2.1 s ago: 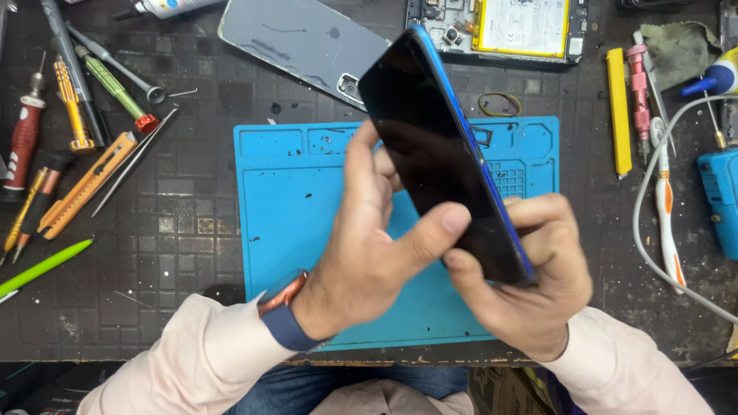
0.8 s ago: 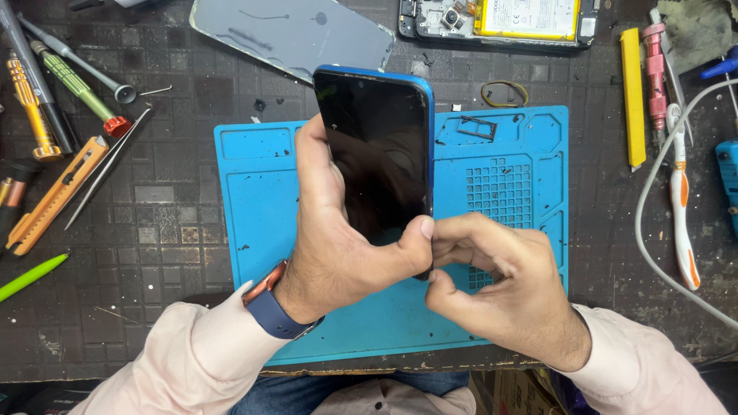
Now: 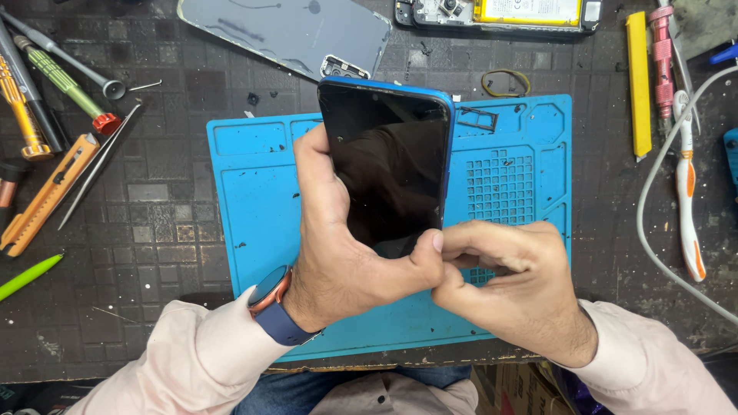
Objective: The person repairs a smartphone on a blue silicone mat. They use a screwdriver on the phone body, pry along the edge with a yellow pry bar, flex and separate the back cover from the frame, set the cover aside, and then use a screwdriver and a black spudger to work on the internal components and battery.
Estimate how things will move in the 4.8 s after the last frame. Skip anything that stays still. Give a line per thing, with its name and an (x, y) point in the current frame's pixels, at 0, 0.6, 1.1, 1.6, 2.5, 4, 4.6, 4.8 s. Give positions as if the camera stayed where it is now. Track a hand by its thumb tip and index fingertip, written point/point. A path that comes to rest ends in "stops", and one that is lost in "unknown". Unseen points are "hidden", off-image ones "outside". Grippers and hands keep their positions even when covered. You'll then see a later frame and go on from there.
blue-framed smartphone: (389, 167) (398, 176) (411, 183) (483, 148) (444, 172) (350, 163) (362, 170) (363, 172)
left hand: (434, 236)/(362, 135) (442, 246)/(368, 151) (449, 252)/(373, 151) (307, 172)/(257, 119) (305, 144)/(197, 74) (430, 248)/(394, 127) (400, 244)/(411, 130) (412, 247)/(419, 134)
right hand: (436, 267)/(430, 247) (438, 259)/(447, 248) (446, 254)/(457, 251) (468, 234)/(458, 174) (473, 245)/(460, 193) (462, 238)/(455, 216) (451, 235)/(453, 210) (460, 233)/(472, 210)

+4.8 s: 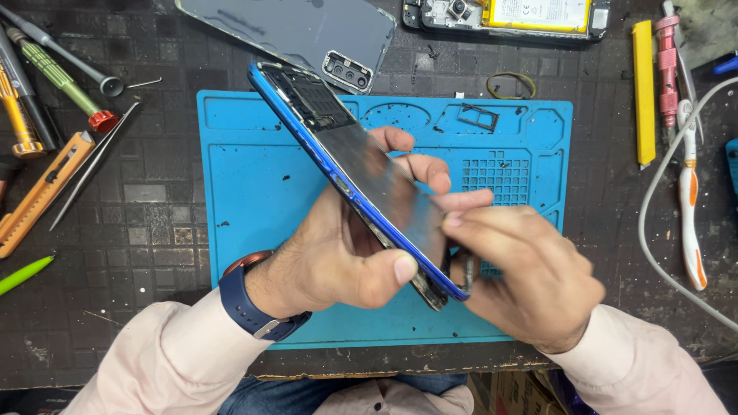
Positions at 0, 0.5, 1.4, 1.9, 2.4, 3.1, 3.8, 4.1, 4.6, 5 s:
blue-framed smartphone: (357, 182) (431, 161) (465, 185) (474, 189) (483, 199) (482, 204) (475, 194) (470, 194) (464, 196) (443, 217)
left hand: (406, 260)/(414, 144) (449, 273)/(374, 82) (463, 270)/(396, 136) (454, 271)/(409, 134) (451, 280)/(415, 145) (446, 282)/(420, 148) (425, 273)/(415, 122) (419, 270)/(414, 126) (406, 270)/(411, 128) (387, 273)/(435, 146)
right hand: (454, 243)/(466, 221) (483, 264)/(483, 212) (479, 248)/(483, 209) (504, 234)/(544, 160) (527, 235)/(580, 151) (553, 204)/(575, 152) (564, 198)/(571, 160) (566, 192)/(557, 166) (567, 194)/(551, 174) (552, 236)/(520, 144)

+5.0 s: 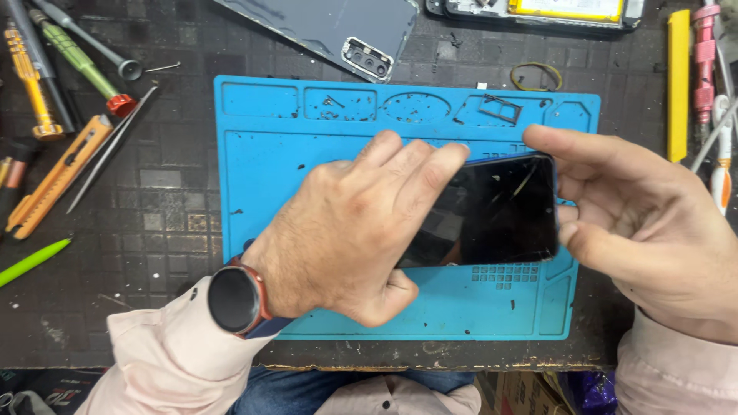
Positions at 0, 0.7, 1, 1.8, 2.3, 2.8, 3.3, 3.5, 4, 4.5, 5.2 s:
blue-framed smartphone: (452, 214) (451, 222) (452, 223) (453, 205) (451, 213) (452, 224) (479, 230) (458, 253) (443, 244) (442, 254) (438, 257)
left hand: (392, 269)/(446, 142) (386, 269)/(458, 152) (387, 271)/(460, 153) (386, 259)/(446, 129) (384, 262)/(449, 139) (380, 268)/(454, 156) (383, 304)/(465, 152) (367, 304)/(483, 217) (369, 272)/(485, 258) (374, 258)/(497, 258) (367, 265)/(495, 272)
right hand: (564, 238)/(534, 141) (562, 255)/(535, 161) (560, 250)/(539, 168) (565, 251)/(548, 133) (556, 257)/(536, 138) (562, 254)/(541, 170) (573, 229)/(570, 136) (550, 216)/(553, 147) (560, 216)/(546, 169) (585, 242)/(544, 171) (576, 244)/(551, 160)

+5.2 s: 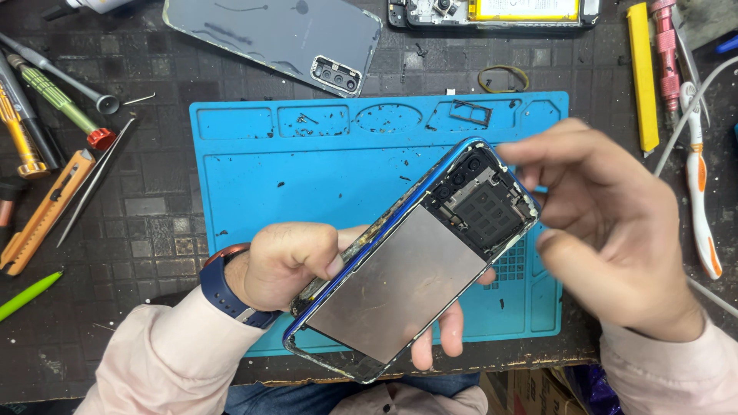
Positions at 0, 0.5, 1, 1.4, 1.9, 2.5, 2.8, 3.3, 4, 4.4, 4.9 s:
blue-framed smartphone: (412, 262) (409, 274) (396, 296) (438, 206) (359, 190) (347, 181) (348, 180) (350, 183) (337, 192) (323, 189) (326, 183)
left hand: (338, 275)/(472, 271) (340, 263)/(401, 266) (338, 248)/(360, 272) (303, 190)/(416, 165) (396, 204)/(360, 128) (433, 245)/(341, 125) (442, 247)/(342, 121) (439, 247)/(336, 123) (427, 244)/(327, 135) (397, 225)/(327, 132) (384, 214)/(318, 138)
right hand: (551, 237)/(518, 157) (473, 267)/(475, 277) (474, 279)/(469, 276) (477, 238)/(518, 228) (450, 282)/(432, 227) (446, 282)/(436, 243) (447, 280)/(439, 245) (445, 283)/(442, 253) (446, 274)/(436, 251) (435, 281)/(435, 256) (440, 280)/(434, 257)

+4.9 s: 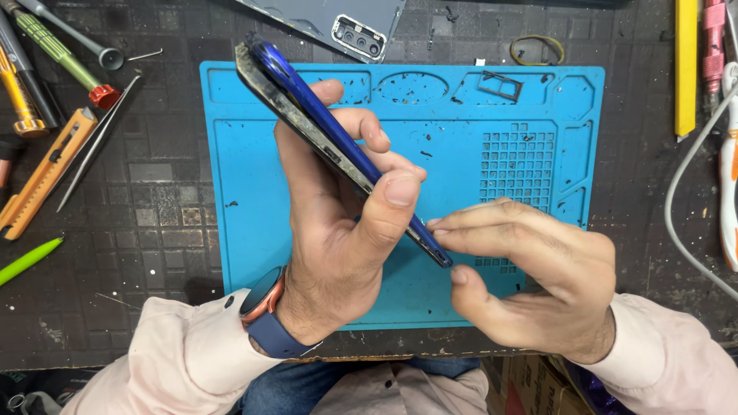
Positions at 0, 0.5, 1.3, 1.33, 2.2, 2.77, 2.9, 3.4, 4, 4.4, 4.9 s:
blue-framed smartphone: (344, 152) (350, 147) (358, 150) (357, 152) (341, 152) (342, 171) (340, 160) (368, 150) (401, 158) (427, 169) (410, 164)
left hand: (406, 186)/(336, 104) (428, 197)/(338, 99) (444, 214)/(337, 97) (441, 212)/(336, 97) (431, 220)/(335, 97) (216, 108)/(416, 109) (231, 109)/(407, 108) (272, 107)/(417, 92) (306, 123)/(440, 127) (332, 141)/(467, 143) (301, 127)/(442, 133)
right hand: (456, 258)/(452, 233) (455, 255)/(453, 230) (454, 260)/(461, 240) (455, 260)/(461, 236) (444, 249)/(457, 234) (445, 265)/(460, 250) (438, 259)/(455, 243) (445, 253)/(457, 201) (443, 247)/(459, 212) (446, 248)/(462, 223) (453, 249)/(463, 221)

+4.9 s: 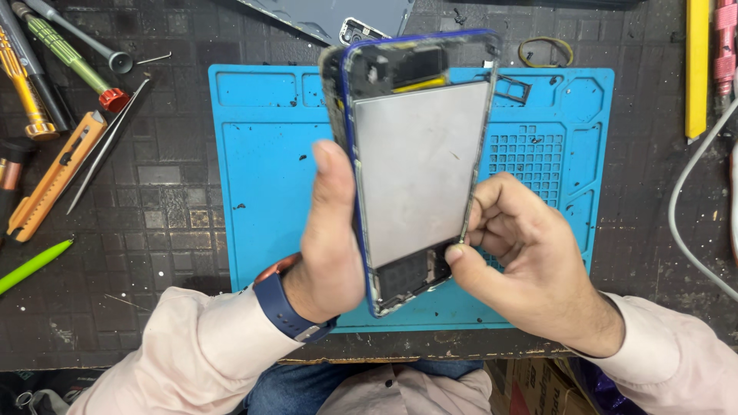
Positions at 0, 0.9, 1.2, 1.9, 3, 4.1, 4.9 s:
blue-framed smartphone: (413, 173) (393, 174) (429, 212) (467, 218) (430, 184) (432, 203) (435, 200)
left hand: (311, 141)/(444, 144) (317, 124)/(438, 119) (382, 225)/(454, 149) (483, 248)/(494, 156) (455, 235)/(475, 110) (431, 258)/(475, 139) (450, 241)/(471, 124)
right hand: (454, 254)/(464, 226) (444, 282)/(469, 257) (487, 301)/(519, 292) (548, 283)/(563, 254) (527, 232)/(516, 167) (527, 218)/(520, 157) (541, 210)/(526, 151)

